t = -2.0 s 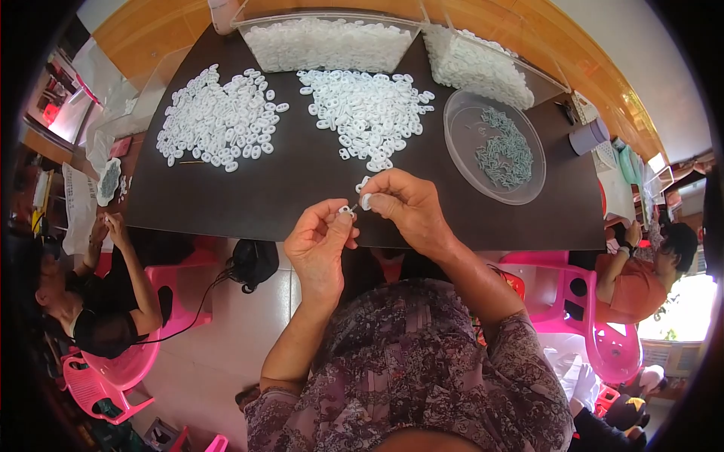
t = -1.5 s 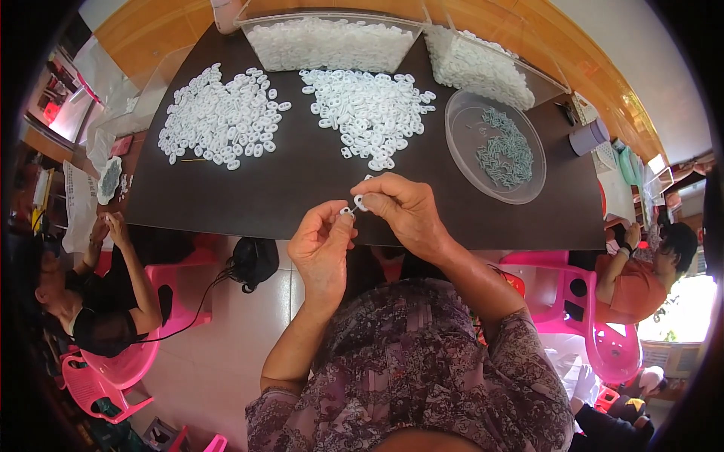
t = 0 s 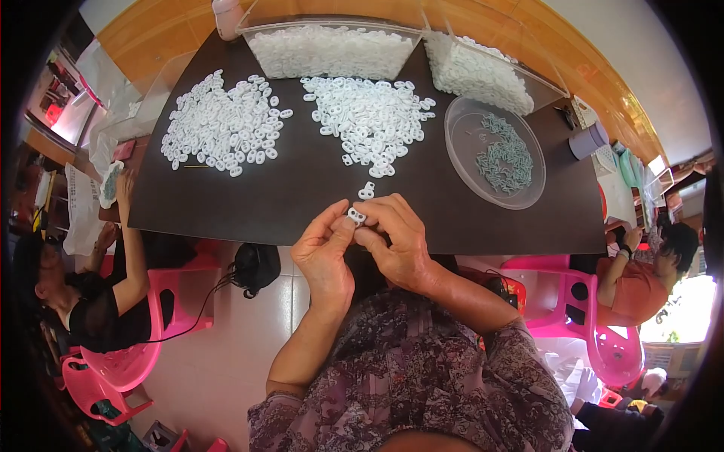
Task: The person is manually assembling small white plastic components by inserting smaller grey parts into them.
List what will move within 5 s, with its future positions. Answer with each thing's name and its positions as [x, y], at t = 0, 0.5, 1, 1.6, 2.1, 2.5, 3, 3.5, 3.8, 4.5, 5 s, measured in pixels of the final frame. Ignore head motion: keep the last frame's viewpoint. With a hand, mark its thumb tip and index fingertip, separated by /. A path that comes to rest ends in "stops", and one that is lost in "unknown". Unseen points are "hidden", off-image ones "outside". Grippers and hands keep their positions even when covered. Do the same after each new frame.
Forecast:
white oval plastic base piece: [352, 220] [356, 229] [353, 229] [355, 231] [352, 233] [351, 232] [348, 230] [346, 234] [345, 233] [345, 240] [346, 248]
white oval plastic cap piece: [356, 215] [358, 223] [352, 222] [355, 225] [352, 227] [350, 228] [347, 226] [346, 230] [345, 230] [345, 238] [346, 246]
left hand: [348, 217]/[344, 201] [347, 222]/[346, 211] [346, 228]/[343, 211] [348, 231]/[347, 213] [348, 233]/[343, 216] [346, 233]/[343, 217] [342, 231]/[341, 216] [338, 234]/[340, 221] [334, 233]/[339, 221] [333, 242]/[338, 230] [334, 254]/[337, 239]
right hand: [362, 231]/[361, 208] [359, 238]/[361, 213] [357, 239]/[360, 215] [358, 239]/[360, 221] [365, 228]/[358, 219] [361, 230]/[356, 219] [354, 241]/[353, 217] [349, 243]/[351, 224] [346, 245]/[350, 221] [342, 251]/[350, 229] [343, 258]/[351, 234]

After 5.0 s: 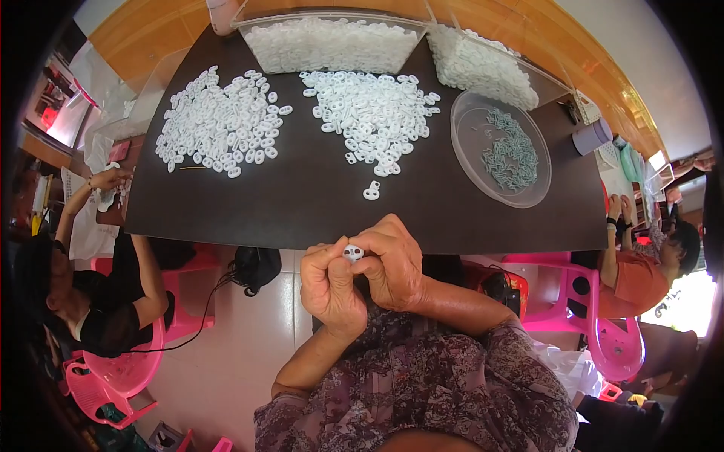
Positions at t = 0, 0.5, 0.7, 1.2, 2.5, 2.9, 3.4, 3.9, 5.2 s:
white oval plastic base piece: [353, 253] [354, 255] [355, 252] [434, 142] hidden hidden hidden hidden hidden
white oval plastic cap piece: [353, 251] [354, 253] [355, 251] [434, 142] hidden hidden hidden hidden hidden
white oval plastic base piece: [371, 194] [371, 194] [371, 194] [371, 194] hidden hidden hidden [352, 196] [371, 222]
left hand: [341, 260]/[343, 244] [344, 261]/[346, 248] [347, 254]/[347, 244] [345, 199]/[347, 185] [360, 166]/[355, 162] [353, 163]/[352, 157] [355, 169]/[359, 163] [352, 193]/[355, 187] [362, 217]/[369, 221]
right hand: [350, 264]/[358, 239] [349, 265]/[358, 244] [351, 257]/[359, 242] [442, 141]/[443, 133] [501, 33]/[507, 33] [504, 88]/[504, 82] [472, 128]/[474, 128] [478, 131]/[482, 132] [381, 222]/[378, 208]

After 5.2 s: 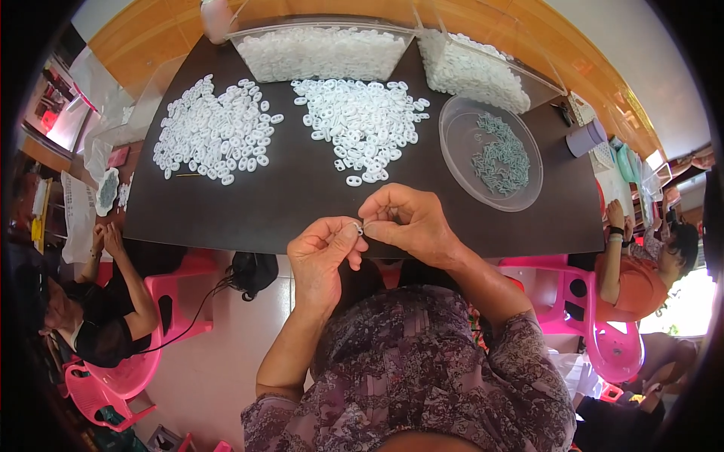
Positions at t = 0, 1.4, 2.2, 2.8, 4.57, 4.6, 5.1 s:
white oval plastic base piece: [359, 227] [343, 232] [342, 229] stops
white oval plastic cap piece: [354, 181] [354, 181] [354, 181] [354, 181] [352, 213] [352, 213] [343, 220]
small grey spring: [363, 226] [346, 232] [344, 228] hidden [344, 223] [344, 223] hidden
left hand: [349, 223]/[357, 227] [340, 233]/[343, 222] stops
right hand: [369, 228]/[366, 214] [357, 229]/[357, 226] [356, 226]/[352, 225] [352, 224]/[354, 224] [359, 210]/[352, 206] [359, 209]/[351, 206] [351, 218]/[345, 213]

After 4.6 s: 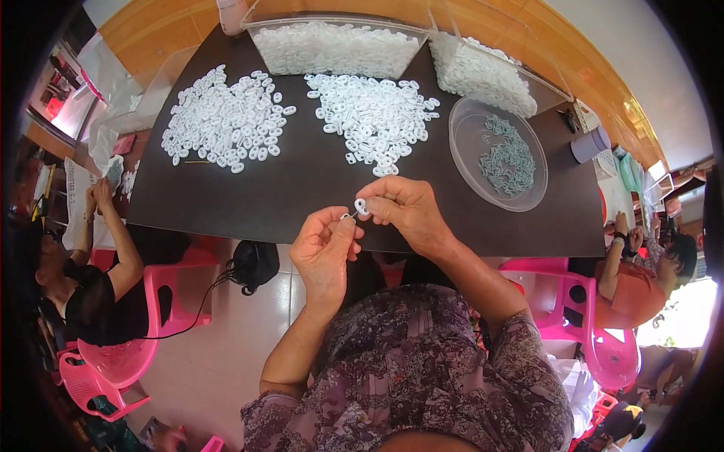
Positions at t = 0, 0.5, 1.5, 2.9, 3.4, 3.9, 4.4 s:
white oval plastic base piece: [345, 218] [347, 217] [352, 221] [349, 231] [348, 235] [348, 238] [351, 241]
white oval plastic cap piece: [361, 206] [352, 212] [355, 215] [348, 225] [348, 230] [348, 236] [351, 238]
left hand: [347, 218]/[347, 211] [348, 218]/[348, 210] [345, 219]/[347, 202] [335, 229]/[340, 217] [335, 235]/[338, 224] [334, 241]/[337, 229] [338, 241]/[342, 233]
right hand: [368, 202]/[360, 199] [360, 210]/[354, 206] [360, 229]/[357, 208] [352, 240]/[354, 217] [352, 243]/[355, 221] [346, 246]/[353, 224] [349, 247]/[356, 228]

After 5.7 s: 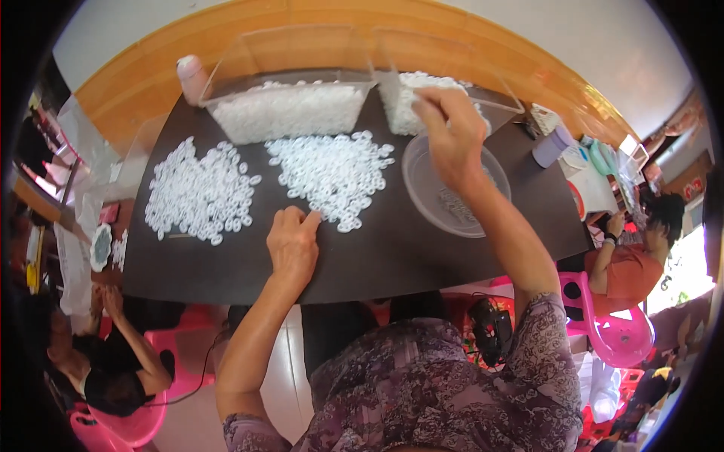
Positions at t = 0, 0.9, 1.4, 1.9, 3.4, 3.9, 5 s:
left hand: [308, 224]/[316, 215] [304, 247]/[302, 245] [331, 261]/[328, 257] [347, 269]/[343, 267] [354, 261]/[354, 259] [352, 267]/[353, 266] [344, 273]/[344, 272]
right hand: [420, 104]/[422, 92] [443, 177]/[443, 173] [444, 197]/[443, 193] [442, 203]/[440, 195] [415, 224]/[416, 220] [366, 264]/[365, 261] [355, 267]/[355, 267]

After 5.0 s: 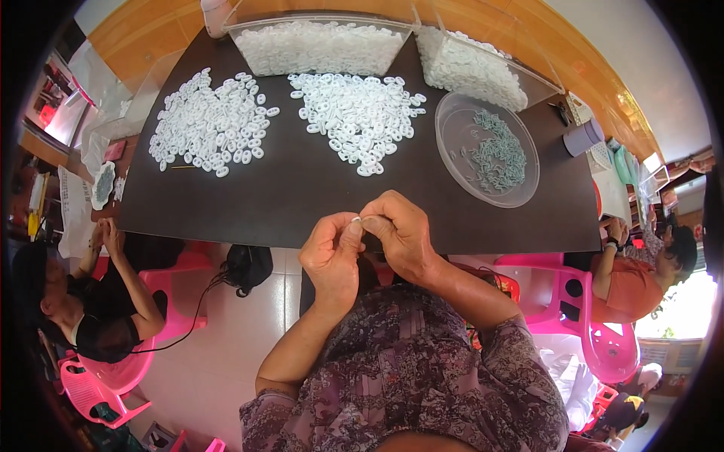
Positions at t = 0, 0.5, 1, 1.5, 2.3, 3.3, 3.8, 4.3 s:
white oval plastic base piece: [356, 219] [354, 222] [338, 213] [338, 212] [339, 211] [335, 214] [342, 217] [343, 223]
left hand: [357, 222]/[357, 221] [354, 225]/[354, 221] [336, 213]/[338, 208] [335, 212]/[337, 209] [337, 212]/[339, 209] [333, 216]/[332, 211] [341, 221]/[340, 210] [341, 224]/[340, 215]
right hand: [370, 217]/[370, 217] [366, 219]/[366, 221] [382, 166]/[375, 154] [379, 167]/[382, 160] [363, 214]/[360, 203] [367, 205]/[361, 197] [363, 205]/[356, 197] [359, 210]/[353, 203]

